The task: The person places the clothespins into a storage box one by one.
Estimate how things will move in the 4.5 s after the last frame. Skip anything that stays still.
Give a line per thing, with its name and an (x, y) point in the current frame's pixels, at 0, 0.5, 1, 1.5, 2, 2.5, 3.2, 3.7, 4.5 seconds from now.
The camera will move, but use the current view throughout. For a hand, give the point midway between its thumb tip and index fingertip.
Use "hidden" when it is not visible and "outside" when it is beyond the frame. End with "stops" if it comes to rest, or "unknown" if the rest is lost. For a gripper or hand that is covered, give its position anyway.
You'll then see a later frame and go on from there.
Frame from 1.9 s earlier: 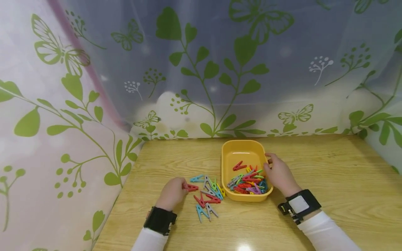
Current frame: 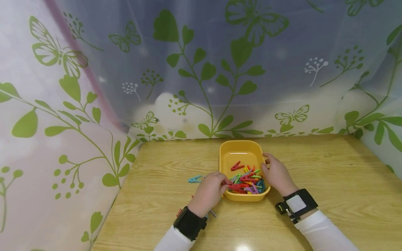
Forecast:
light blue clothespin: (195, 180) (195, 180) (195, 180) (196, 180) (201, 182) (201, 172) (233, 185) (233, 188) (236, 187)
left hand: (227, 183) (215, 174) (194, 176) (199, 177) (198, 181) (205, 171) (234, 184) (234, 187) (202, 174)

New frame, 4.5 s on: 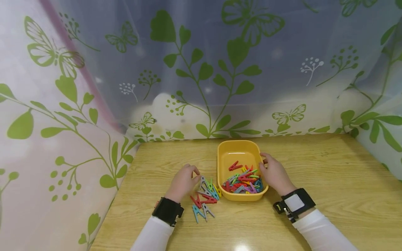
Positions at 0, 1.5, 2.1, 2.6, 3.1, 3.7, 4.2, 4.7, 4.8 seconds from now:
gray clothespin: (204, 181) (203, 182) (205, 168) (228, 174) (231, 180) stops
left hand: (200, 174) (199, 185) (200, 172) (220, 178) (223, 183) (223, 183) (217, 176) (202, 179) (202, 183)

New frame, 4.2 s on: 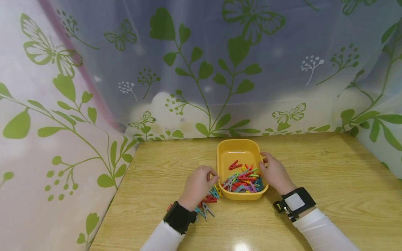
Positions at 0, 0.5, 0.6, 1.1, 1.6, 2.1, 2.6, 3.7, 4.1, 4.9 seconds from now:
gray clothespin: (205, 192) (205, 192) (205, 192) (205, 192) (205, 191) (200, 181) (223, 176) (230, 185) stops
left hand: (216, 175) (202, 179) (201, 182) (200, 189) (199, 189) (196, 180) (217, 176) (227, 185) (211, 174) (204, 178)

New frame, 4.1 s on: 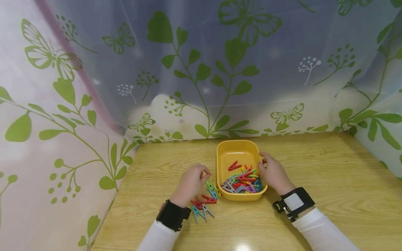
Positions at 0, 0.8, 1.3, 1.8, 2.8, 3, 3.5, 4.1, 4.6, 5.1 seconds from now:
green clothespin: (210, 185) (210, 185) (208, 186) (207, 186) (234, 178) (237, 181) stops
left hand: (210, 175) (204, 179) (202, 183) (201, 183) (225, 177) (228, 180) (230, 181) (223, 176) (207, 182) (197, 190)

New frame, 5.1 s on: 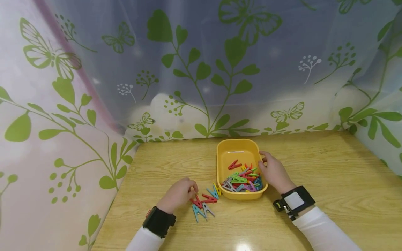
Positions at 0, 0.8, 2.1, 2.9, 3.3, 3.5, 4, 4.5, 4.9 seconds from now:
red clothespin: (197, 202) (196, 201) (224, 177) (230, 179) stops
left hand: (197, 190) (194, 193) (217, 172) (224, 175) stops

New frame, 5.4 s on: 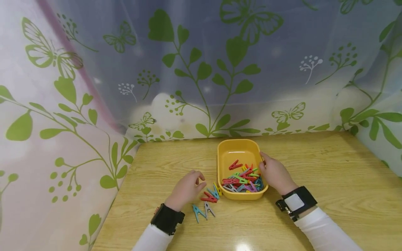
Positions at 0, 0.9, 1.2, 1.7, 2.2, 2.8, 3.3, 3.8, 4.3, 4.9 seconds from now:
light blue clothespin: (198, 212) (198, 212) (198, 212) (199, 213) (197, 202) (217, 180) (226, 183) (235, 185) stops
left hand: (205, 180) (198, 200) (203, 206) (204, 211) (201, 198) (220, 176) (235, 180) (237, 183) (238, 183) (213, 174)

